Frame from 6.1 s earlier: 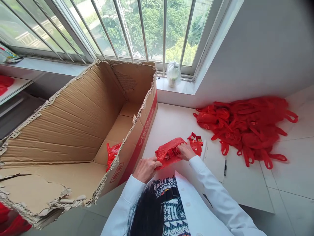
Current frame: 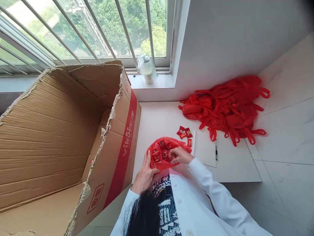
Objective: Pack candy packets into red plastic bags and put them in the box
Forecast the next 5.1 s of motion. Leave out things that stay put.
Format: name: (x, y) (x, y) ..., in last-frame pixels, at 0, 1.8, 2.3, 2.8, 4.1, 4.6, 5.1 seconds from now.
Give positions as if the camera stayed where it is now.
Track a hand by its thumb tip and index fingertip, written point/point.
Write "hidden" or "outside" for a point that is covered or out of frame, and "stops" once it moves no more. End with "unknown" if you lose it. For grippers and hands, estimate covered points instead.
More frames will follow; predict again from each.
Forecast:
bunch of red candy packets: (182, 132) (182, 132) (182, 132) (182, 132) (181, 133) (186, 137) hidden
left hand: (157, 171)/(160, 176) (154, 168)/(158, 171) (155, 165)/(158, 169) (155, 164)/(156, 166) (155, 166)/(159, 168) (155, 168)/(158, 171) (156, 167)/(156, 171)

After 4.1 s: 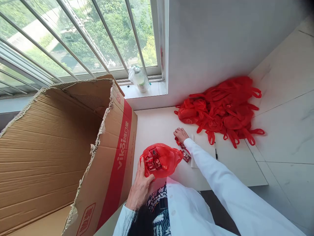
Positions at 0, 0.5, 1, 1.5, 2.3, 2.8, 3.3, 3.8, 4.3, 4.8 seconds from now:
red plastic bag of candy: (159, 161) (160, 162) (158, 161) (157, 163) (154, 171) (159, 180) (162, 181) (153, 180) (153, 175) (157, 170)
bunch of red candy packets: (179, 140) (182, 145) hidden hidden hidden hidden hidden hidden hidden hidden
left hand: (151, 179)/(155, 180) (151, 181)/(154, 184) (152, 179)/(153, 184) (150, 184)/(152, 188) (138, 185)/(137, 188) (162, 186)/(158, 166) unknown
right hand: (177, 135)/(175, 137) (183, 140)/(184, 138) (159, 174)/(156, 170) (162, 161)/(162, 158) (175, 171)/(176, 176) (159, 177)/(156, 175) (160, 165)/(155, 165) (161, 185)/(159, 188) (151, 168)/(146, 167) (174, 157)/(170, 159)

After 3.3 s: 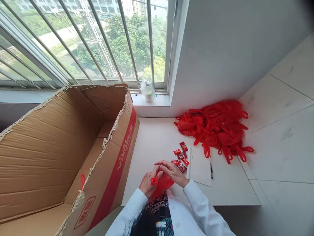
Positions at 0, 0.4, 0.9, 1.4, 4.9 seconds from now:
red plastic bag of candy: (161, 183) (147, 184) (147, 181) (151, 178) hidden
right hand: (160, 167)/(156, 167) (161, 185)/(158, 188) (150, 171)/(146, 169) (172, 165)/(168, 167) unknown

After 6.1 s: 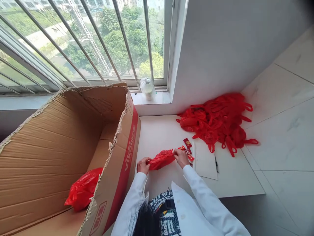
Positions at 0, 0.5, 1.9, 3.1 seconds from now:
left hand: (152, 163)/(153, 163) (158, 166)/(162, 163) (146, 173)/(150, 174) (154, 184)/(147, 162)
right hand: (175, 156)/(173, 156) (172, 164)/(168, 164) (181, 167)/(178, 168) (183, 156)/(183, 142)

